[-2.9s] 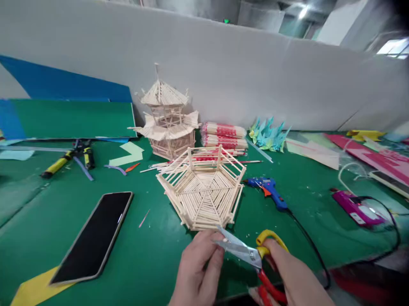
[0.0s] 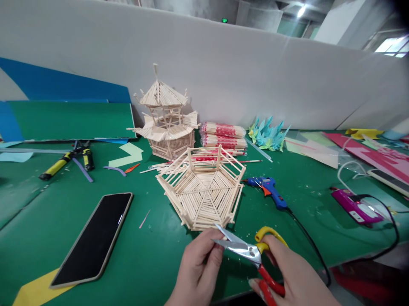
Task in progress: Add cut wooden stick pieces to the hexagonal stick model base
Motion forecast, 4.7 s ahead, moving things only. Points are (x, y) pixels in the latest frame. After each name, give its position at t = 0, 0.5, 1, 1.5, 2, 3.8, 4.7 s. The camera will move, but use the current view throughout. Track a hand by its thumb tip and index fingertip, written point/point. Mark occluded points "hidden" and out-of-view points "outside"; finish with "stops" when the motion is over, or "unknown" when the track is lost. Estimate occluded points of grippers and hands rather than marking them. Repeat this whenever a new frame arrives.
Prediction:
red and yellow handled scissors: (256, 254) (259, 261) (260, 253) (255, 253) (256, 254) (296, 199) (303, 203)
short cut wooden stick: (224, 239) (225, 241) (226, 243) (223, 237) hidden (235, 259) (247, 255)
left hand: (221, 246)/(231, 251) (223, 251)/(234, 259) (225, 247)/(235, 252) (221, 243)/(230, 248) (220, 245)/(231, 254) (246, 264)/(251, 267) (250, 259)/(257, 275)
right hand: (258, 276)/(257, 246) (262, 291)/(254, 260) (254, 272)/(256, 261) (254, 276)/(256, 244) (256, 276)/(257, 247) (295, 203)/(296, 197) (260, 248)/(251, 232)

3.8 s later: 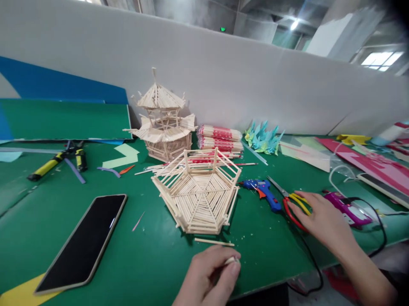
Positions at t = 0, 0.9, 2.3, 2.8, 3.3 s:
blue hot glue gun: (263, 190) (263, 190) (262, 188) (272, 179) (301, 184)
short cut wooden stick: (229, 261) (241, 257) hidden hidden (214, 240)
left hand: (240, 266)/(245, 269) (244, 261)/(251, 277) unknown
right hand: (288, 205)/(290, 199) (254, 250)/(246, 234) (269, 198)/(269, 189) (273, 191)/(276, 192) (296, 202)/(292, 196)

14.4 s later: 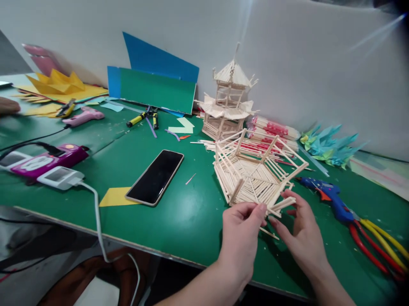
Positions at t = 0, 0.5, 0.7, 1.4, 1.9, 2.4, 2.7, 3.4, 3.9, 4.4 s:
short cut wooden stick: (263, 210) (265, 205) (266, 204) (267, 201) (264, 200) (264, 199) (264, 198) (264, 199) (263, 198) (262, 195)
left hand: (266, 203)/(270, 216) (267, 199)/(271, 212) (268, 199)/(272, 212) (269, 197)/(272, 210) (266, 196)/(269, 209) (263, 193)/(265, 206) (264, 194)/(267, 207) (264, 194)/(268, 206) (263, 193)/(267, 205) (278, 199)/(277, 203)
right hand: (271, 216)/(284, 193) (263, 211)/(270, 194) (261, 210)/(269, 194) (261, 209)/(270, 193) (269, 206)/(268, 208) stops

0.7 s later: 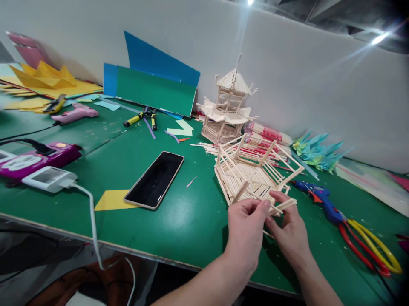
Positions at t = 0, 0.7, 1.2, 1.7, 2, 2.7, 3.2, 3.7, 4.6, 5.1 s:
short cut wooden stick: (269, 206) (269, 203) (265, 203) (265, 201) (265, 201) (265, 202) (264, 201) (262, 198) stops
left hand: (272, 200)/(277, 212) (273, 199)/(276, 211) (270, 198)/(273, 210) (267, 195)/(269, 207) (267, 196)/(270, 208) (267, 196)/(272, 207) (266, 195)/(271, 207) (280, 201)/(279, 204) (281, 198)/(277, 203) (287, 199)/(278, 202)
right hand: (263, 212)/(270, 196) (263, 211)/(271, 196) (271, 208)/(269, 210) (272, 208)/(270, 211) (273, 208)/(269, 210) (272, 209)/(267, 211) (271, 208)/(269, 210) (273, 207)/(269, 210) (275, 206)/(274, 208) (276, 206)/(274, 210)

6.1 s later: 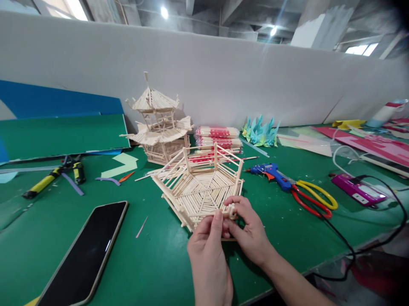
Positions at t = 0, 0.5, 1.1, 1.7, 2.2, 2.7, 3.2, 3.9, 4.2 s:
short cut wooden stick: (214, 213) (214, 213) (214, 214) (214, 214) (210, 218) (210, 218) (210, 218) (222, 194) (223, 188)
hexagonal stick model base: (202, 190) (202, 190) (202, 190) (202, 190) (202, 190) (204, 200) (206, 199) (206, 186) (208, 184)
left hand: (224, 212)/(223, 217) (224, 213)/(223, 216) (224, 212)/(223, 216) (225, 213)/(224, 213) (192, 248)/(191, 242) (186, 236)/(184, 221) (194, 239)/(195, 227) (218, 207)/(200, 184) (219, 208)/(199, 178)
right hand: (225, 220)/(226, 222) (224, 220)/(225, 221) (224, 220)/(227, 224) (225, 220)/(225, 219) (234, 222)/(235, 199) (234, 220)/(243, 198) (234, 227)/(233, 217) (241, 183)/(237, 177) (240, 178)/(235, 172)

